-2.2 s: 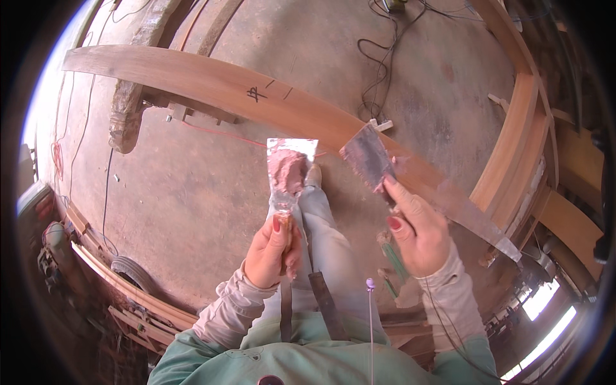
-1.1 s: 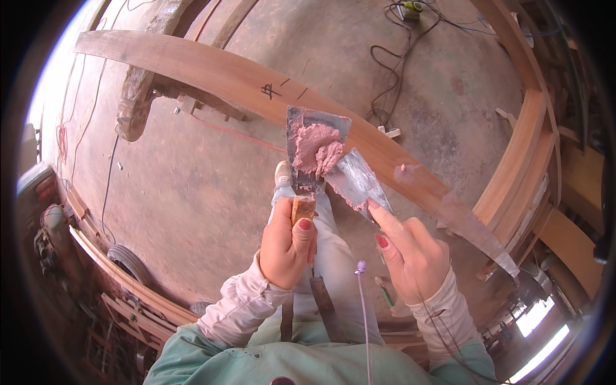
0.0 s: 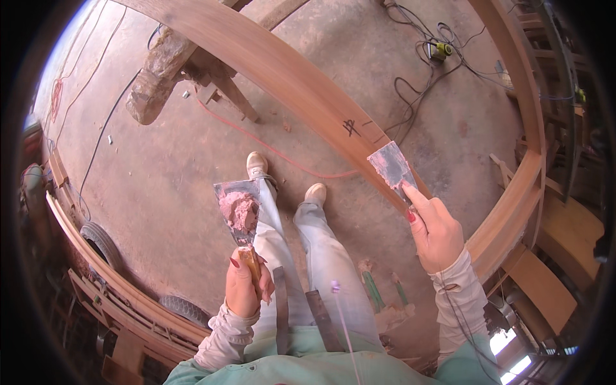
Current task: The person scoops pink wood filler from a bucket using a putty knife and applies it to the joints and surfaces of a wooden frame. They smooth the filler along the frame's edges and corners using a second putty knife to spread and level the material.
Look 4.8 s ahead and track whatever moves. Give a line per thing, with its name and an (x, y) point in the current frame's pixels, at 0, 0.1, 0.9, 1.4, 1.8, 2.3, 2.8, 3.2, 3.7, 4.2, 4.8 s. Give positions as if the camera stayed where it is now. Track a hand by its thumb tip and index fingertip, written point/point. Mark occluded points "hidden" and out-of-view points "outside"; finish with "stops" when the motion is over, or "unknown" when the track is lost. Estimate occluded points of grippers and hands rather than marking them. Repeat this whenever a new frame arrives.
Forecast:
wide putty knife with mound of pink filler: (242, 227) (230, 221) (149, 179) (137, 171) (133, 170) (135, 131) (118, 118) (104, 112) (104, 113) (103, 110) (97, 109)
narrower putty knife with smeared blade: (398, 175) (391, 164) (291, 60) (307, 70) (269, 51) (218, 11) (214, 16) (213, 9) (212, 7) (230, 16) outside
left hand: (231, 256)/(259, 261) (218, 250)/(245, 256) (134, 201)/(162, 210) (122, 194)/(151, 201) (118, 193)/(146, 202) (117, 154)/(148, 162) (99, 139)/(123, 148) (84, 132)/(108, 139) (87, 133)/(106, 139) (85, 130)/(106, 136) (79, 127)/(102, 133)
right hand: (415, 217)/(411, 189) (410, 206)/(405, 176) (315, 96)/(301, 71) (333, 93)/(322, 80) (290, 81)/(278, 54) (241, 31)/(221, 8) (226, 37)/(214, 15) (219, 23)/(214, 8) (217, 18)/(213, 7) (235, 33)/(227, 17) outside

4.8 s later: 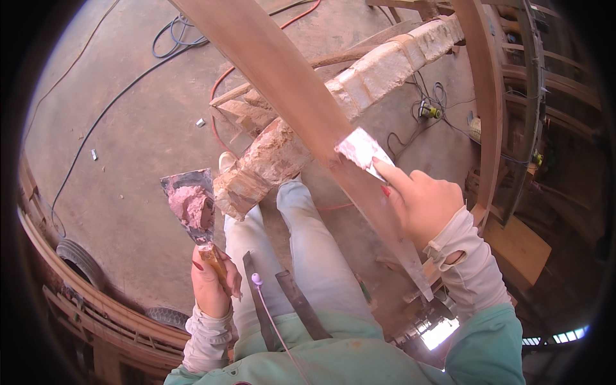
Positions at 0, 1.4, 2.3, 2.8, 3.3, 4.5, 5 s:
wide putty knife with mound of pink filler: (197, 223) (161, 206) (160, 166) (105, 117) (115, 104) (133, 69) (139, 101)
narrower putty knife with smeared blade: (370, 159) (227, 63) (256, 91) (265, 121) (261, 130) (183, 56) (162, 100)
left hand: (194, 260)/(219, 253) (151, 232)/(180, 238) (149, 194)/(184, 200) (88, 135)/(113, 151) (94, 122)/(118, 140) (130, 108)/(130, 112) (137, 154)/(137, 145)
right hand: (395, 194)/(385, 170) (255, 110)/(243, 74) (260, 126)/(256, 91) (266, 146)/(256, 111) (262, 153)/(254, 118) (191, 112)/(191, 59) (185, 161)/(168, 110)

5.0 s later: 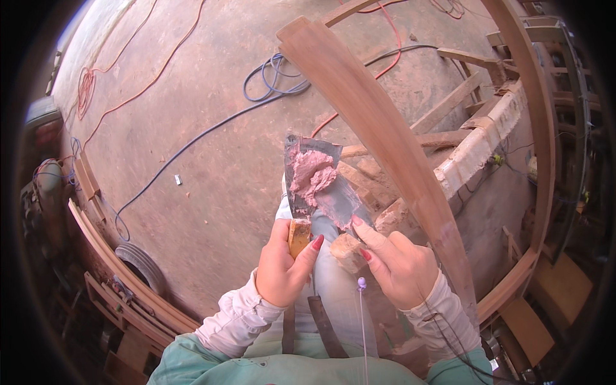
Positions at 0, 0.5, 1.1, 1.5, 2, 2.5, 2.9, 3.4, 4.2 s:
wide putty knife with mound of pink filler: (307, 194) (320, 207) (257, 166) (204, 121) (223, 133) (222, 146) (225, 151) (226, 154) (227, 141)
narrower putty knife with smeared blade: (346, 209) (371, 222) (407, 124) (386, 85) (416, 142) (418, 153) (406, 133) (406, 123) (378, 96)
left hand: (317, 243)/(308, 231) (336, 254)/(325, 245) (270, 211)/(264, 208) (203, 157)/(202, 158) (223, 173)/(222, 173) (228, 187)/(225, 187) (232, 193)/(231, 191) (232, 197)/(230, 195) (234, 186)/(231, 182)
right hand: (368, 257)/(360, 223) (400, 260)/(383, 237) (427, 175)/(418, 136) (418, 127)/(395, 89) (438, 183)/(422, 149) (437, 193)/(428, 167) (425, 175)/(415, 146) (426, 162)/(417, 138) (412, 142)/(403, 117)

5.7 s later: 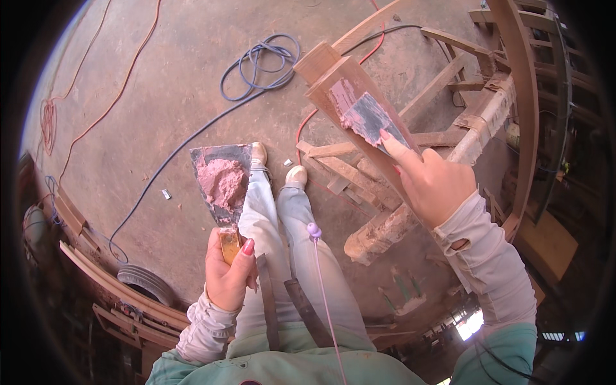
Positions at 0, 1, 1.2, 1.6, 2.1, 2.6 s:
wide putty knife with mound of pink filler: (224, 201) (220, 208) (220, 207) (213, 206) (204, 196) (281, 215)
narrower putty knife with smeared blade: (374, 126) (392, 117) (360, 113) (397, 120) (380, 250) (360, 300)
left hand: (247, 242)/(241, 242) (241, 249)/(236, 246) (242, 249)/(236, 246) (235, 248)/(230, 244) (226, 241)/(221, 230) (282, 268)/(277, 260)
right hand: (406, 170)/(387, 140) (435, 152)/(418, 125) (406, 155)/(390, 130) (438, 178)/(420, 139) (385, 285)/(390, 259) (356, 328)/(360, 308)

